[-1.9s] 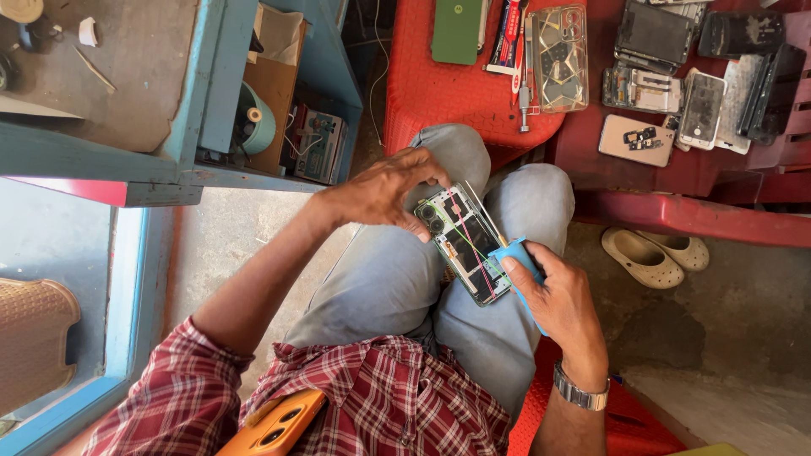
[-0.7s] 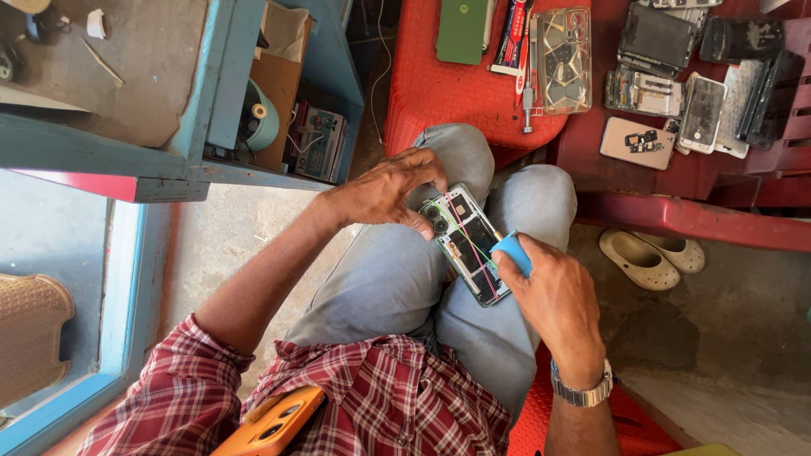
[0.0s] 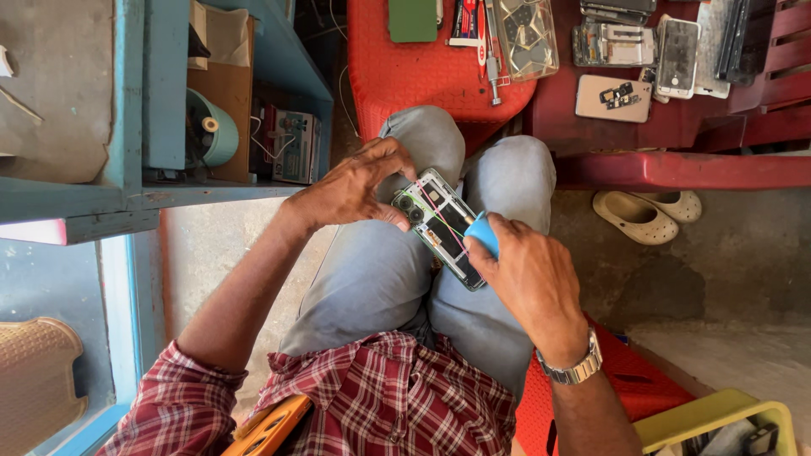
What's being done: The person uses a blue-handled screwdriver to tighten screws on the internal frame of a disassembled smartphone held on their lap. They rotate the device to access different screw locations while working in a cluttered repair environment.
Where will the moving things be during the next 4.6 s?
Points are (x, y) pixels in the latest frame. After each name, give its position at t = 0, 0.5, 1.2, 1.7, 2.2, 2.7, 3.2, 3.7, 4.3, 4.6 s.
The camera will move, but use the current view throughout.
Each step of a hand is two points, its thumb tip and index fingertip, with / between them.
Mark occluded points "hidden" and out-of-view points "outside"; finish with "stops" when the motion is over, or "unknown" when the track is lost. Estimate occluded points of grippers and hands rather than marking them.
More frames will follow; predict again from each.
blue-handled screwdriver: (479, 231) (476, 230) (475, 227) (480, 229) (473, 229) (502, 254) (511, 270) (493, 305) (499, 332) (521, 331)
left hand: (405, 236)/(411, 181) (405, 236)/(411, 181) (404, 234)/(409, 180) (402, 237)/(409, 181) (403, 234)/(409, 180) (405, 233)/(411, 176) (410, 181)/(428, 165) (417, 263)/(425, 251) (373, 283)/(377, 286) (356, 280)/(351, 279)
right hand: (471, 240)/(493, 226) (466, 241)/(490, 220) (468, 238)/(489, 220) (467, 239)/(497, 216) (462, 239)/(493, 216) (493, 265)/(504, 253) (512, 284)/(512, 257) (493, 322)/(498, 288) (503, 353)/(506, 318) (526, 354)/(531, 320)

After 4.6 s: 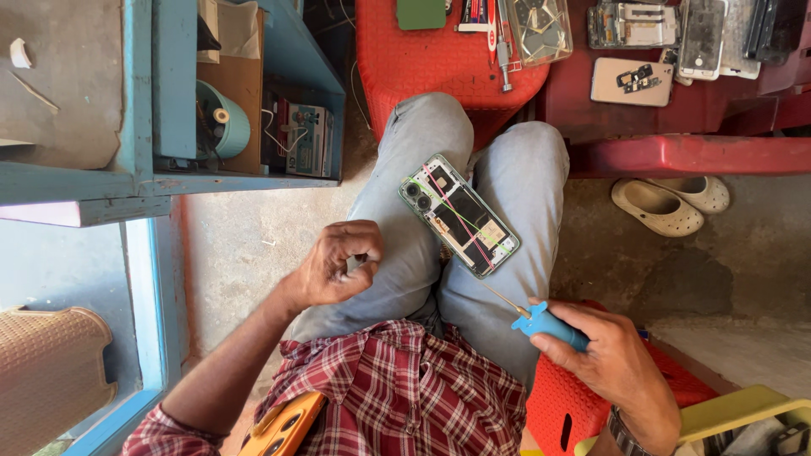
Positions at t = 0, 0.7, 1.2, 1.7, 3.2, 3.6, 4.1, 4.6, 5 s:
disassembled green-framed smartphone: (460, 215) (460, 215) (461, 222) (467, 236) (476, 188) stops
blue-handled screwdriver: (533, 319) (544, 256) (535, 255) (560, 259) (490, 250) stops
left hand: (364, 268)/(359, 267) (437, 262)/(433, 234) (459, 236)/(469, 227) (457, 237)/(473, 230) (434, 194)/(441, 162) (437, 196)/(442, 164) stops
right hand: (538, 343)/(543, 308) (545, 269)/(538, 256) (535, 270)/(533, 251) (563, 270)/(553, 259) (482, 256)/(498, 247) (479, 254)/(498, 246) (477, 255)/(503, 243) (479, 252)/(505, 243) (480, 249)/(510, 238)

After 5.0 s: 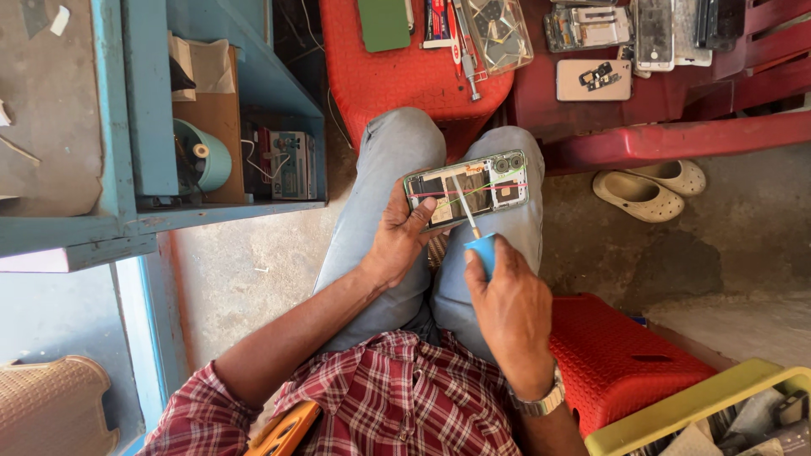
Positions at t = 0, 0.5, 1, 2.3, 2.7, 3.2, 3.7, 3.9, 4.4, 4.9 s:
blue-handled screwdriver: (480, 247) (477, 247) (471, 250) (468, 257) (464, 259) (463, 257) (465, 256) (482, 250) (486, 249) (474, 251)
left hand: (430, 202)/(431, 178) (432, 203)/(433, 180) (433, 205)/(435, 184) (438, 222)/(431, 178) stops
right hand: (472, 252)/(500, 239) (467, 255)/(497, 237) (459, 259)/(493, 238) (457, 267)/(488, 242) (452, 269)/(484, 244) (452, 266)/(484, 242) (454, 265)/(487, 241) (469, 258)/(503, 236) (474, 256)/(508, 235) (463, 261)/(495, 239)

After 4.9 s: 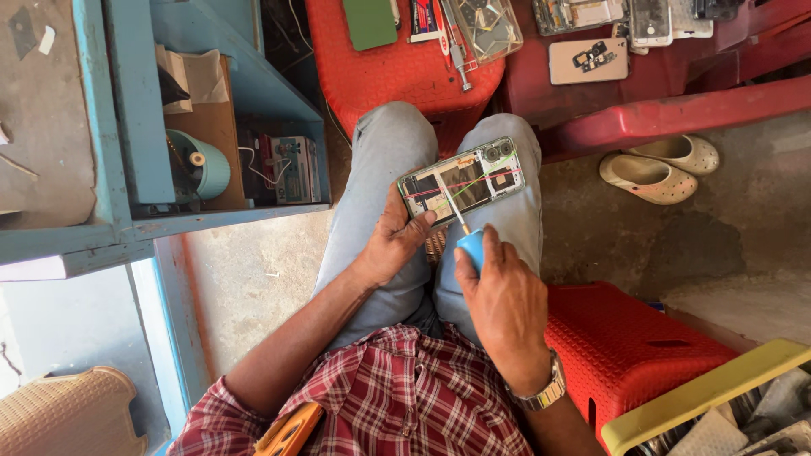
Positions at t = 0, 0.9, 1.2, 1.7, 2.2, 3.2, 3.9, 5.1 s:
disassembled green-framed smartphone: (460, 184) (458, 181) (450, 189) (448, 189) (448, 189) (445, 194) (450, 197) (456, 200)
blue-handled screwdriver: (470, 242) (478, 241) (493, 255) (489, 281) (490, 309) (510, 272) (497, 265) (485, 249)
left hand: (432, 213)/(423, 173) (430, 213)/(422, 172) (415, 221)/(405, 177) (415, 248)/(435, 223) (402, 275)/(408, 266) (425, 225)/(393, 176) (424, 200)/(436, 190) (423, 211)/(443, 195)
right hand: (460, 252)/(491, 228) (466, 250)/(496, 224) (484, 267)/(505, 241) (484, 300)/(498, 267) (491, 330)/(493, 289) (507, 284)/(518, 259) (492, 274)/(500, 264) (474, 260)/(502, 235)

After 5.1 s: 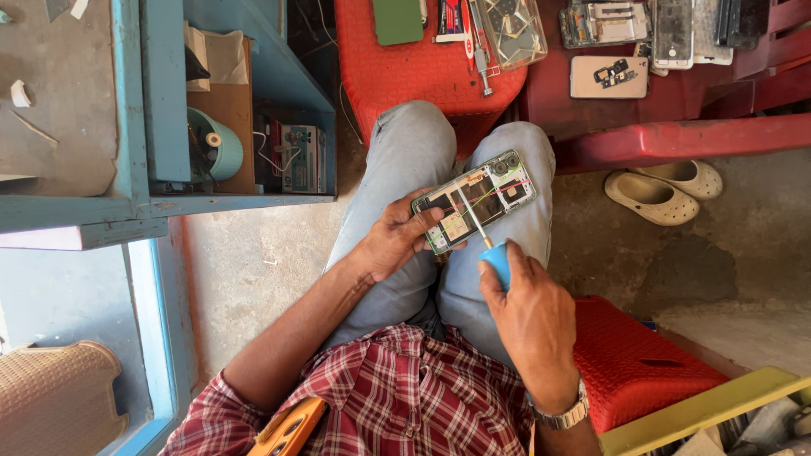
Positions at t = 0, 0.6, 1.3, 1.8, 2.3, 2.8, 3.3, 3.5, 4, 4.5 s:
blue-handled screwdriver: (495, 255) (487, 262) (479, 266) (477, 268) (491, 260) (479, 265) (484, 263) stops
left hand: (437, 211)/(456, 196) (444, 227)/(453, 191) stops
right hand: (485, 264)/(514, 241) (475, 272)/(505, 246) (469, 279)/(498, 249) (467, 282)/(494, 252) (481, 271)/(508, 248) (469, 277)/(497, 250) (473, 274)/(504, 248) stops

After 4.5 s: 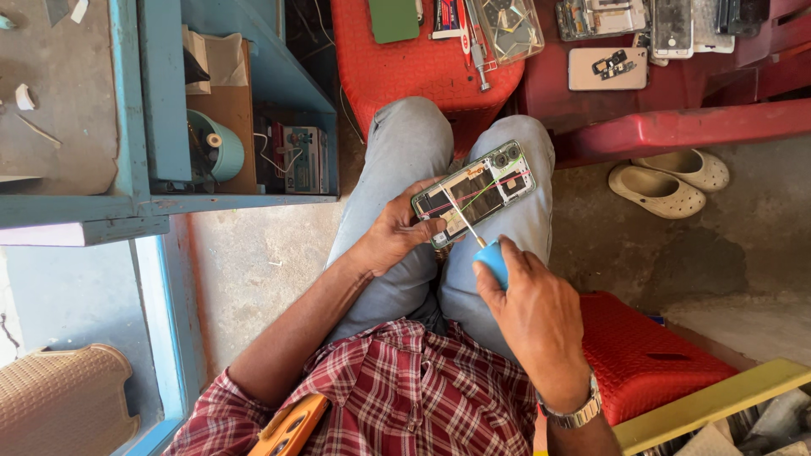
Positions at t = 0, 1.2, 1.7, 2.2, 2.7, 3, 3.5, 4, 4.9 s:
disassembled green-framed smartphone: (473, 195) (473, 194) (471, 193) (449, 194) stops
blue-handled screwdriver: (489, 255) (503, 244) (473, 261) (513, 268) (501, 291) (491, 305) (524, 291) (538, 273) (532, 275)
left hand: (443, 224)/(447, 182) (442, 223)/(446, 181) (442, 223)/(446, 181) (411, 218)/(409, 179) (429, 260)/(445, 236) (415, 271)/(420, 265) (326, 211)/(325, 206) (398, 394)/(399, 386) unknown
right hand: (478, 265)/(506, 239) (490, 254)/(518, 231) (467, 274)/(489, 245) (506, 282)/(520, 259) (500, 310)/(506, 281) (493, 324)/(495, 290) (528, 310)/(533, 283) (540, 288)/(542, 263) (533, 292)/(536, 271)

